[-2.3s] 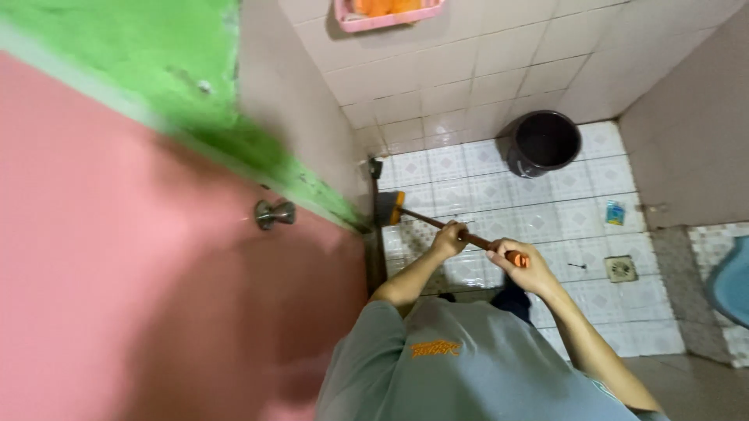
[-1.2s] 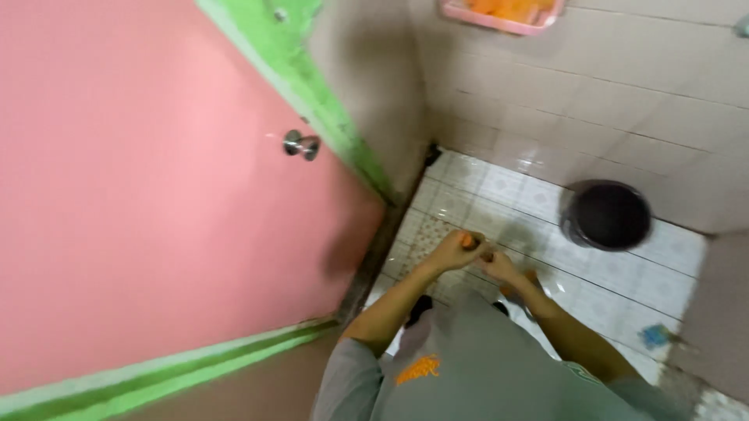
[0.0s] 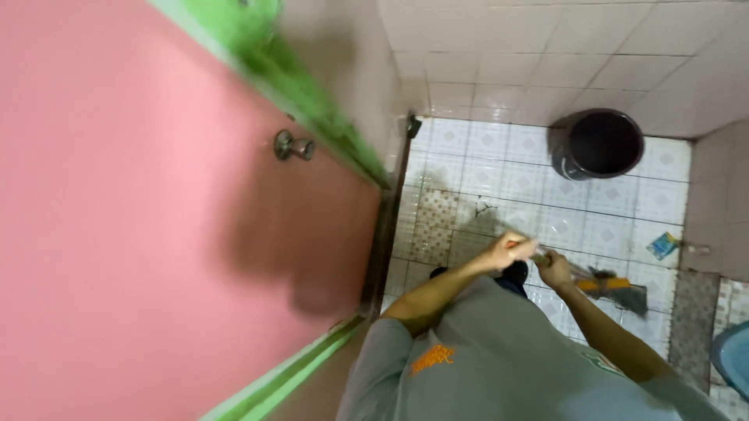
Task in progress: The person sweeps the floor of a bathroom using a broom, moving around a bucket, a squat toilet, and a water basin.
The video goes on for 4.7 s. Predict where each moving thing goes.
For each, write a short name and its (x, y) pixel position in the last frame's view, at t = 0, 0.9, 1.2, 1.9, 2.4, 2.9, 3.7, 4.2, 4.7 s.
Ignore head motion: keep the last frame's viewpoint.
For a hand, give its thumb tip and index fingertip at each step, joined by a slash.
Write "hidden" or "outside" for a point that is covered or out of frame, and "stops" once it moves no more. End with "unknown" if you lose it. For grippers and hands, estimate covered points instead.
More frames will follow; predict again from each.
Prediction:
broom with dark bristles and orange trim: (597, 283) (470, 204) (564, 278) (518, 104) (558, 137) (566, 151) (515, 39) (565, 166) (613, 90)
left hand: (536, 241)/(530, 255) (439, 224)/(447, 211) (530, 244)/(538, 247) (481, 138)/(483, 137) (543, 103)/(544, 117) (602, 106)/(598, 124) (546, 62)/(540, 78) (582, 125)/(564, 136) (589, 129)/(591, 131)
right hand: (522, 247)/(533, 246) (450, 225)/(452, 216) (514, 251)/(520, 249) (456, 155)/(460, 150) (504, 163)/(513, 159) (540, 150)/(547, 165) (538, 118)/(544, 122) (537, 125)/(552, 131) (563, 114)/(559, 113)

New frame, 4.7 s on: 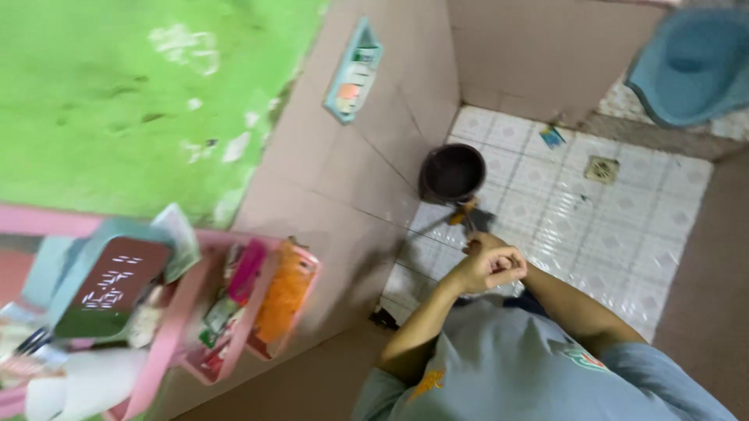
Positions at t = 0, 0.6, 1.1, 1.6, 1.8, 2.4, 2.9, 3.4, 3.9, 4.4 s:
broom with dark bristles and orange trim: (469, 219) (709, 313) (714, 197) (713, 96) (718, 184) (746, 172) outside outside outside outside
left hand: (521, 274)/(522, 270) (700, 296)/(693, 303) (710, 229)/(691, 234) (724, 99)/(709, 110) outside/(737, 137) outside outside outside outside outside
right hand: (465, 244)/(461, 244) (623, 295)/(624, 290) (639, 214)/(641, 208) (633, 157)/(637, 154) (646, 192)/(651, 194) (677, 156)/(681, 161) (711, 129)/(719, 124) (746, 236)/(741, 250) outside outside

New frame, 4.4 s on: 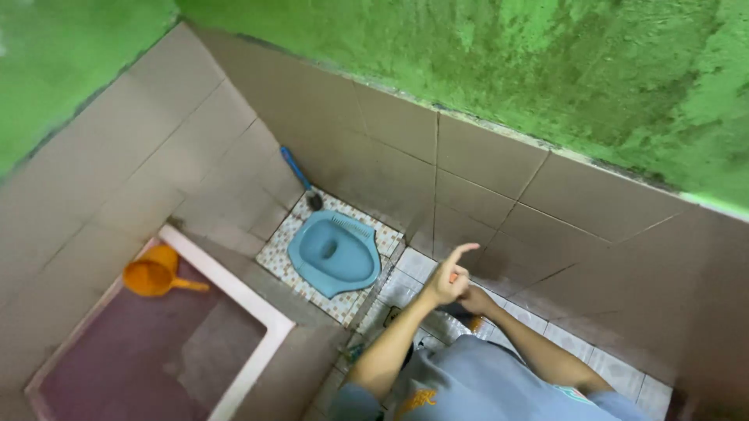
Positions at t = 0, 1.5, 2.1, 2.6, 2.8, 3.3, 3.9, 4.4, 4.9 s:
broom with dark bristles and orange trim: (472, 322) outside outside (450, 342) (472, 364) outside (385, 307) (450, 326) outside
left hand: (462, 278)/(474, 247) outside outside outside outside outside (421, 356)/(420, 355) (436, 381)/(430, 375) outside
right hand: (446, 299)/(441, 288) (500, 409)/(501, 395) outside/(510, 417) (457, 377)/(453, 381) (477, 407)/(476, 402) outside (388, 328)/(386, 319) (432, 349)/(433, 343) outside

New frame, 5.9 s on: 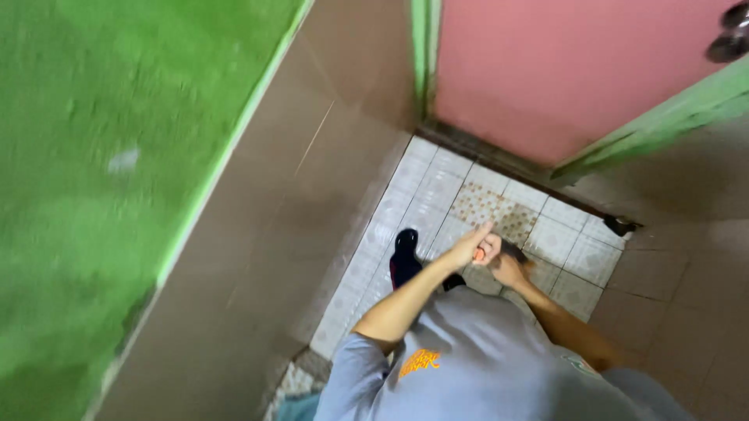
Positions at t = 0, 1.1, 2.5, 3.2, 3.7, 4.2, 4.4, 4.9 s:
broom with dark bristles and orange trim: (516, 256) (502, 187) (672, 266) (710, 135) (642, 253) (606, 262) (650, 204) (588, 242)
left hand: (488, 226)/(490, 257) (490, 190)/(464, 211) (662, 246)/(617, 249) (725, 192)/(695, 175) (641, 229)/(622, 211) (644, 195)/(625, 173) (643, 160)/(638, 155) (533, 235)/(544, 222)
right hand: (477, 262)/(479, 255) (471, 210)/(474, 211) (606, 257)/(612, 254) (655, 167)/(646, 160) (590, 234)/(594, 234) (593, 214)/(600, 210) (603, 179)/(609, 178) (536, 232)/(540, 231)

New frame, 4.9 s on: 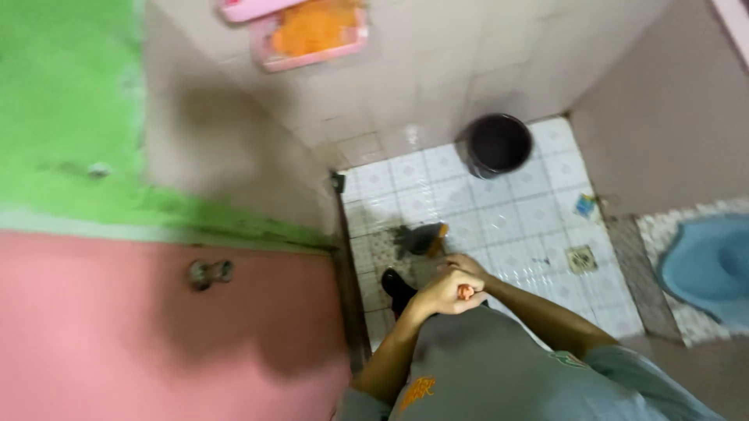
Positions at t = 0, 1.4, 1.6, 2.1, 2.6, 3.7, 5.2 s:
broom with dark bristles and orange trim: (431, 241) (356, 209) (430, 216) (477, 226) (313, 182) (439, 195) (645, 154)
left hand: (480, 298)/(463, 297) (418, 261)/(406, 262) (441, 251)/(433, 248) (431, 229)/(431, 233) (400, 246)/(379, 245) (462, 225)/(455, 229) (656, 209)/(636, 206)
right hand: (440, 269)/(433, 265) (390, 253)/(388, 246) (431, 250)/(434, 242) (431, 230)/(433, 224) (355, 222)/(351, 219) (423, 211)/(420, 199) (596, 178)/(597, 170)

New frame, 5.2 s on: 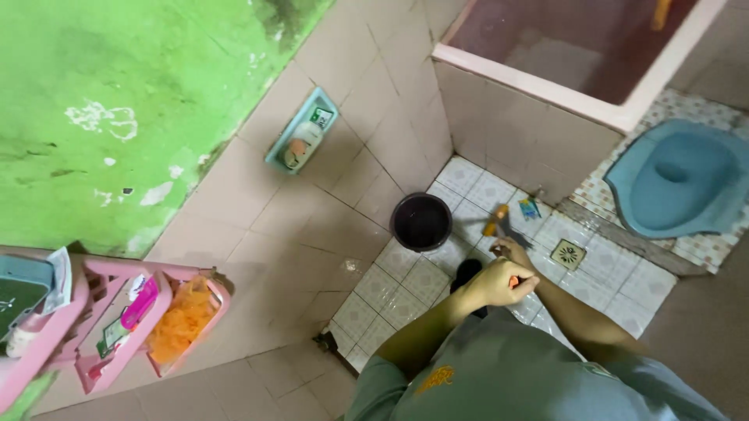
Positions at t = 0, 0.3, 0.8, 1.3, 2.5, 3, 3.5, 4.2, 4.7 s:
broom with dark bristles and orange trim: (500, 223) (448, 176) (545, 244) (505, 201) (576, 408) (488, 288) (447, 281) (401, 274) (410, 331)
left hand: (535, 284)/(521, 288) (497, 239)/(477, 240) (520, 227)/(511, 230) (490, 210)/(483, 215) (541, 383)/(522, 367) (490, 370)/(474, 354) (438, 329)/(422, 316) (360, 294)/(352, 288) (372, 368)/(365, 351)
right hand: (491, 250)/(487, 242) (457, 217)/(454, 215) (509, 249)/(513, 243) (478, 213)/(478, 206) (533, 362)/(538, 356) (474, 300)/(474, 291) (442, 300)/(447, 289) (382, 272)/(390, 263) (401, 329)/(407, 328)

